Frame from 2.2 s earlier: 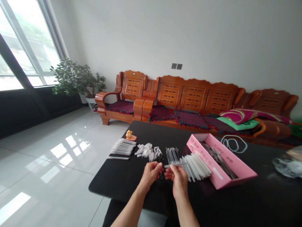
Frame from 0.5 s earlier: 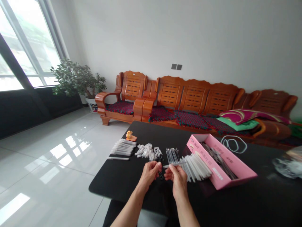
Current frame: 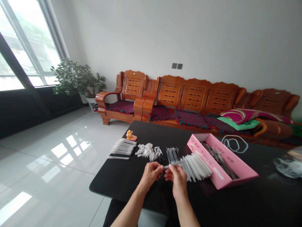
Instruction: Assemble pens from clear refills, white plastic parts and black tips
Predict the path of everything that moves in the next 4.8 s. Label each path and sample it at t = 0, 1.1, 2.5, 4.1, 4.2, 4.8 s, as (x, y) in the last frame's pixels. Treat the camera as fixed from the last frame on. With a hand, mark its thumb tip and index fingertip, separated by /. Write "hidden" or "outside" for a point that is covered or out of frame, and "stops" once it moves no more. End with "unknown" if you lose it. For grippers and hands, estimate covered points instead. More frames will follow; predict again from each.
translucent white pen barrel: (175, 165) (168, 171) (164, 169) (161, 165) (160, 165) (114, 150)
left hand: (164, 165)/(162, 171) (154, 153)/(153, 153) (155, 152)/(155, 151) (157, 153)/(155, 158) (156, 154)/(155, 159) (115, 147)/(114, 148)
right hand: (170, 164)/(170, 168) (167, 174)/(167, 178) (165, 174)/(164, 179) unknown

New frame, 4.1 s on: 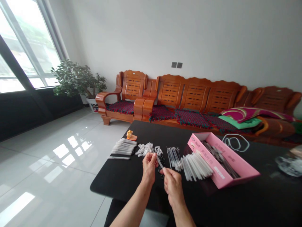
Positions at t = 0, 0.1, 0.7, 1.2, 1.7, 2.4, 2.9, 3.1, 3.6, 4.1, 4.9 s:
translucent white pen barrel: (161, 165) (160, 165) (114, 151) (118, 158) (121, 158) stops
translucent white pen barrel: hidden hidden hidden hidden hidden (185, 165) (183, 169) (184, 171) (188, 171) stops
left hand: (157, 153)/(155, 158) (157, 154)/(155, 159) (116, 147)/(114, 149) (110, 151)/(109, 153) (109, 152)/(109, 153) (117, 154)/(117, 154) (122, 156)/(122, 155) (123, 156)/(124, 155) (161, 168)/(163, 168) (182, 185)/(180, 183) (155, 167)/(156, 167)

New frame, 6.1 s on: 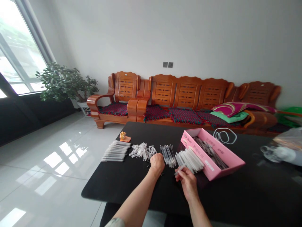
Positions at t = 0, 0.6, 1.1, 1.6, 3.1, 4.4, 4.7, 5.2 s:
translucent white pen barrel: (181, 168) (181, 167) (181, 169) (183, 155) (170, 156) (176, 166) stops
thin clear pen refill: hidden hidden (163, 156) (159, 165) (161, 165) hidden hidden hidden
left hand: (160, 160)/(161, 159) (161, 163)/(161, 161) (159, 161)/(160, 160) (153, 168)/(155, 169) (154, 169)/(156, 170) (161, 166)/(161, 169) (160, 165)/(161, 170) (159, 160)/(159, 161)
right hand: (179, 170)/(179, 168) (178, 170)/(179, 168) (178, 170)/(178, 168) (179, 158)/(180, 157) (166, 159)/(167, 158) (173, 167)/(173, 167) (173, 166)/(173, 164) (171, 166)/(172, 165)

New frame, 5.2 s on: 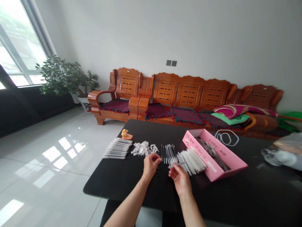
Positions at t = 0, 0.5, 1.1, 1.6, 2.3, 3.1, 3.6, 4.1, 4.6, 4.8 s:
left hand: (162, 159)/(161, 160) (158, 161)/(158, 160) (160, 161)/(159, 161) (160, 161)/(160, 162) (161, 162)/(159, 159) (160, 159)/(158, 166) stops
right hand: (174, 165)/(174, 164) (168, 163)/(169, 162) (168, 163)/(169, 162) stops

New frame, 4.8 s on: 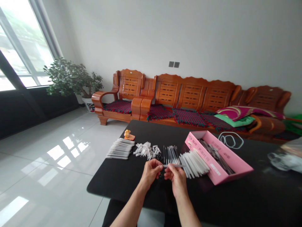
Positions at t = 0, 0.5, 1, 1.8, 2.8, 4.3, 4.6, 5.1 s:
translucent white pen barrel: (175, 166) (177, 166) (174, 179) (174, 176) (168, 170) (159, 166) (157, 166) (110, 146)
small white plastic pen cap: hidden hidden hidden hidden (148, 153) (154, 158) (152, 159) hidden
left hand: (165, 165)/(162, 167) (163, 164)/(162, 164) (151, 163)/(152, 163) (150, 156)/(148, 158) (151, 154)/(150, 152) (154, 154)/(154, 157) (153, 155)/(153, 157) (109, 141)/(108, 142)
right hand: (169, 163)/(169, 165) (171, 164)/(172, 167) (173, 169)/(171, 174) (173, 169)/(171, 174) (170, 171)/(168, 176) (162, 167)/(160, 176) (161, 166)/(159, 174) (169, 169)/(167, 174)

